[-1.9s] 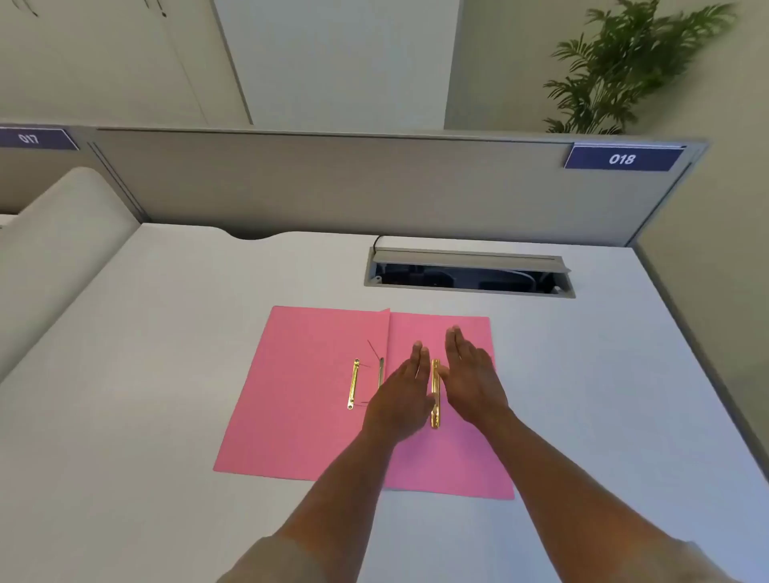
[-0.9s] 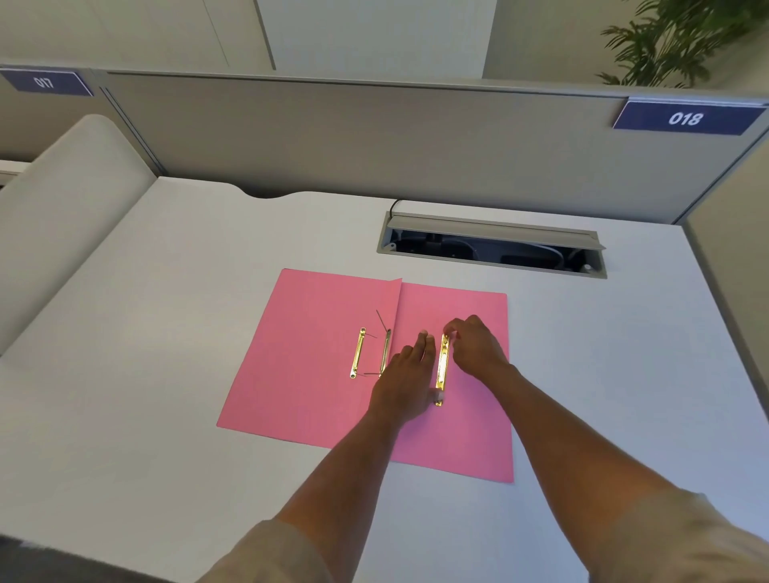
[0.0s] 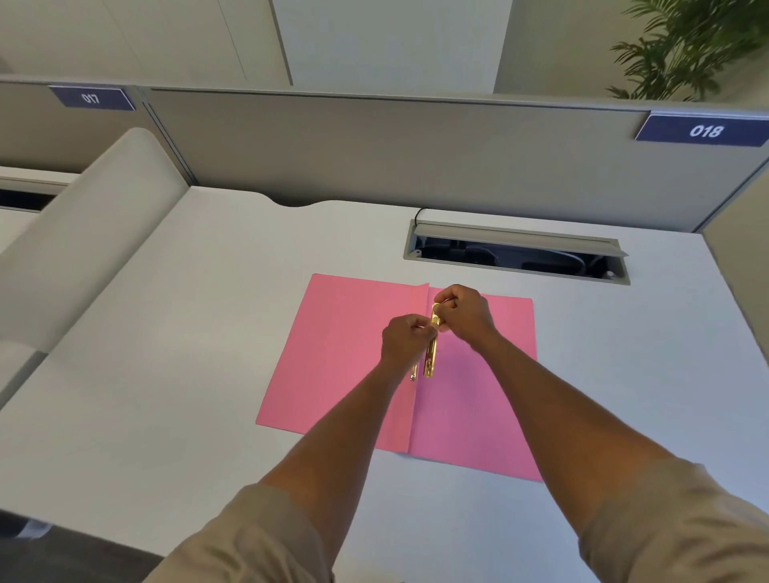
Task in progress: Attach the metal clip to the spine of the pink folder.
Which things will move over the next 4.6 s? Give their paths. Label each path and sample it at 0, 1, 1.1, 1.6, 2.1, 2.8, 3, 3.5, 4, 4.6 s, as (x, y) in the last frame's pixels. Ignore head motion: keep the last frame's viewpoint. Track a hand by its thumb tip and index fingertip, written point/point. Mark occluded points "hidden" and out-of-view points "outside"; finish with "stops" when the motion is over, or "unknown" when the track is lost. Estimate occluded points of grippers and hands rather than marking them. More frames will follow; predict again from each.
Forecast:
gold metal clip bar: (431, 341) (394, 335) (395, 337) (398, 339) (402, 336) (402, 334) (402, 334) (404, 339) (410, 350) (414, 353)
left hand: (429, 327)/(432, 332) (396, 325)/(401, 327) (397, 327)/(402, 329) (399, 329)/(403, 331) (402, 329)/(405, 328) (404, 327)/(406, 327) (404, 327)/(406, 327) (406, 331)/(408, 332) (410, 341)/(412, 344) (413, 347)/(413, 343)
right hand: (440, 307)/(437, 302) (409, 325)/(406, 324) (408, 325)/(406, 325) (414, 334)/(413, 327) (405, 380)/(401, 375) (403, 365)/(400, 364) (405, 365)/(400, 363) (414, 361)/(408, 356) (416, 358)/(418, 363) (420, 360)/(424, 362)

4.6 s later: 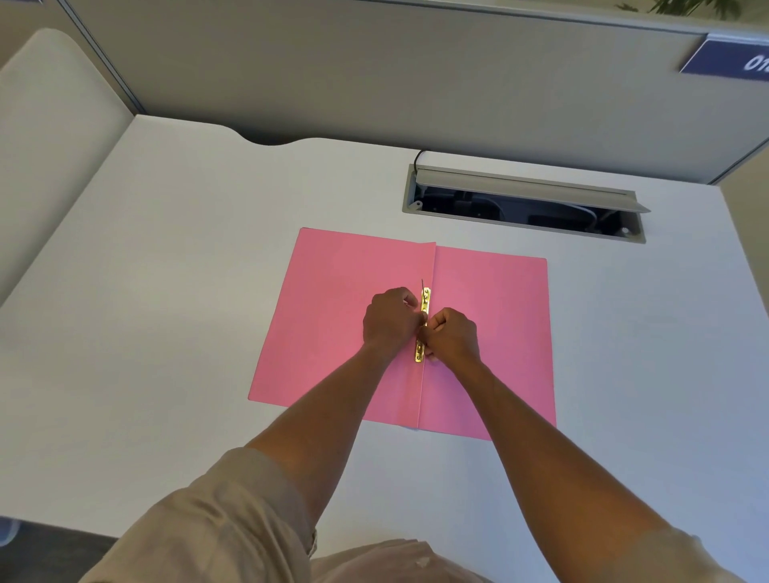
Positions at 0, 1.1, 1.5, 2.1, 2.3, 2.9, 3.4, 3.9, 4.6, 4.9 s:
left hand: (420, 316)/(419, 311) (417, 326)/(425, 314) (416, 325)/(425, 303) (417, 323)/(424, 303) (417, 324)/(423, 306) (417, 330)/(423, 308) (415, 331)/(424, 310) (414, 333)/(423, 311) (425, 344)/(422, 312) (421, 340)/(423, 308)
right hand: (426, 330)/(432, 333) (431, 292)/(428, 291) (435, 289)/(431, 289) (429, 289)/(425, 288) (434, 286)/(433, 288) (434, 323)/(438, 333) (431, 355)/(427, 354) (431, 358)/(421, 358) (431, 361)/(423, 363) (424, 359)/(425, 360)

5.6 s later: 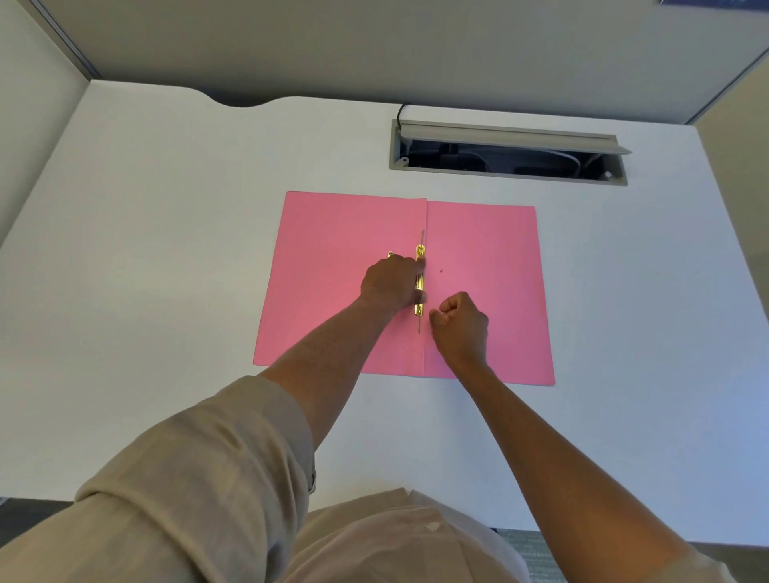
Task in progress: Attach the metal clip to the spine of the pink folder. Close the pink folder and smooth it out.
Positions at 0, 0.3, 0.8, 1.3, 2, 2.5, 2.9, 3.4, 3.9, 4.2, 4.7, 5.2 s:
pink folder: (408, 284) (408, 284) (408, 284) (408, 284) (408, 284) (413, 287) (417, 286) (436, 285) (489, 285) (502, 283) (490, 291) (478, 290)
left hand: (423, 294)/(417, 264) (423, 295)/(418, 267) (425, 291)/(420, 260) (347, 256)/(324, 235) (321, 243)/(287, 230) (288, 228)/(269, 229) (278, 214)/(271, 199) (344, 157)/(348, 135) (491, 158)/(490, 166) (560, 195)/(538, 204) (572, 249)/(556, 251) (557, 267)/(547, 263)
right hand: (439, 312)/(447, 310) (458, 291)/(478, 262) (457, 289)/(478, 258) (458, 289)/(478, 259) (457, 289)/(477, 258) (458, 290)/(479, 258) (458, 289)/(479, 258) (456, 289)/(478, 257) (497, 289)/(510, 257) (531, 288)/(542, 259) (556, 291)/(559, 263) (557, 289)/(560, 263)

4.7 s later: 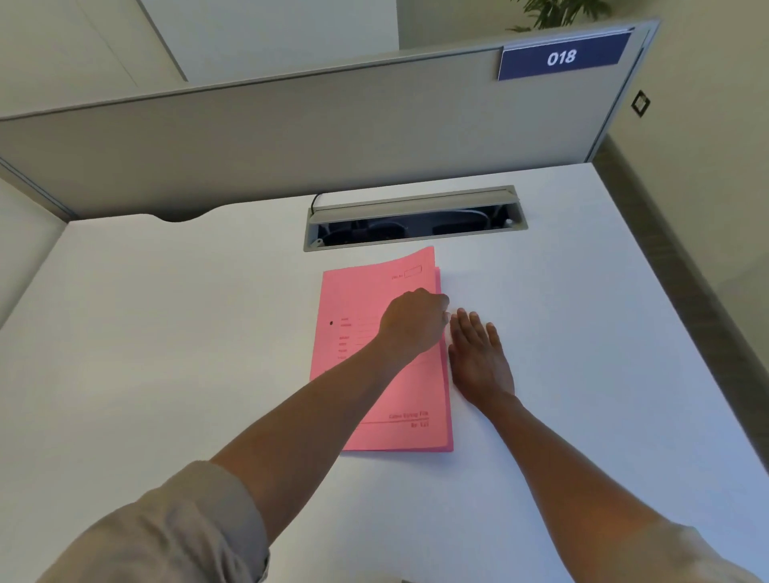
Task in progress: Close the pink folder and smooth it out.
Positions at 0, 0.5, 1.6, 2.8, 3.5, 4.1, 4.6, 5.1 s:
pink folder: (383, 355) (383, 353) (383, 358) (375, 356) (299, 353) (238, 313) (240, 276) (246, 269)
left hand: (444, 305)/(436, 307) (448, 321)/(444, 318) (353, 347)/(356, 322) (314, 346)/(322, 339) (234, 354)/(245, 336) (186, 314)/(189, 306) (195, 278)/(192, 272) (206, 271)/(196, 262)
right hand: (456, 344)/(459, 315) (458, 342)/(461, 315) (437, 343)/(457, 314) (411, 345)/(432, 328) (345, 333)/(355, 305) (284, 297)/(288, 280) (282, 268)/(292, 239) (290, 259)/(297, 250)

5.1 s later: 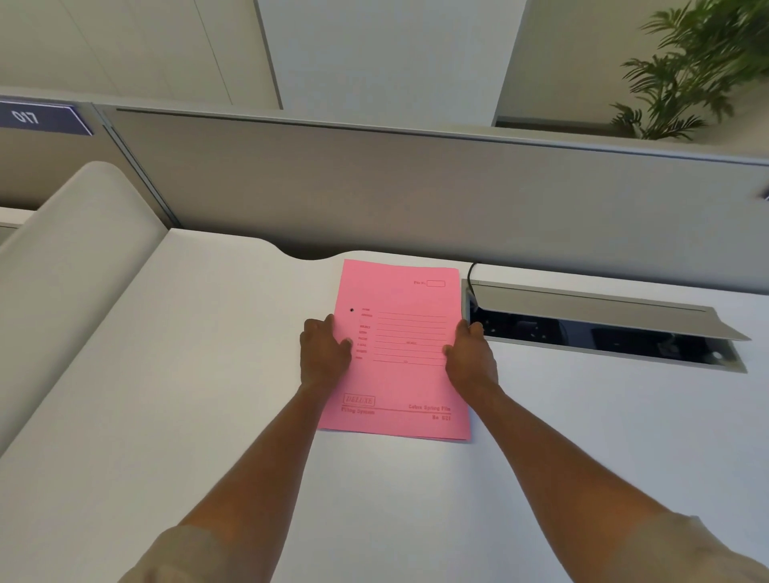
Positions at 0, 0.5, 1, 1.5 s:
left hand: (346, 340)/(330, 322) (387, 343)/(379, 311) (392, 352)/(379, 318) (391, 346)/(380, 310)
right hand: (450, 348)/(458, 336) (416, 346)/(430, 317) (411, 352)/(429, 320) (411, 351)/(429, 317)

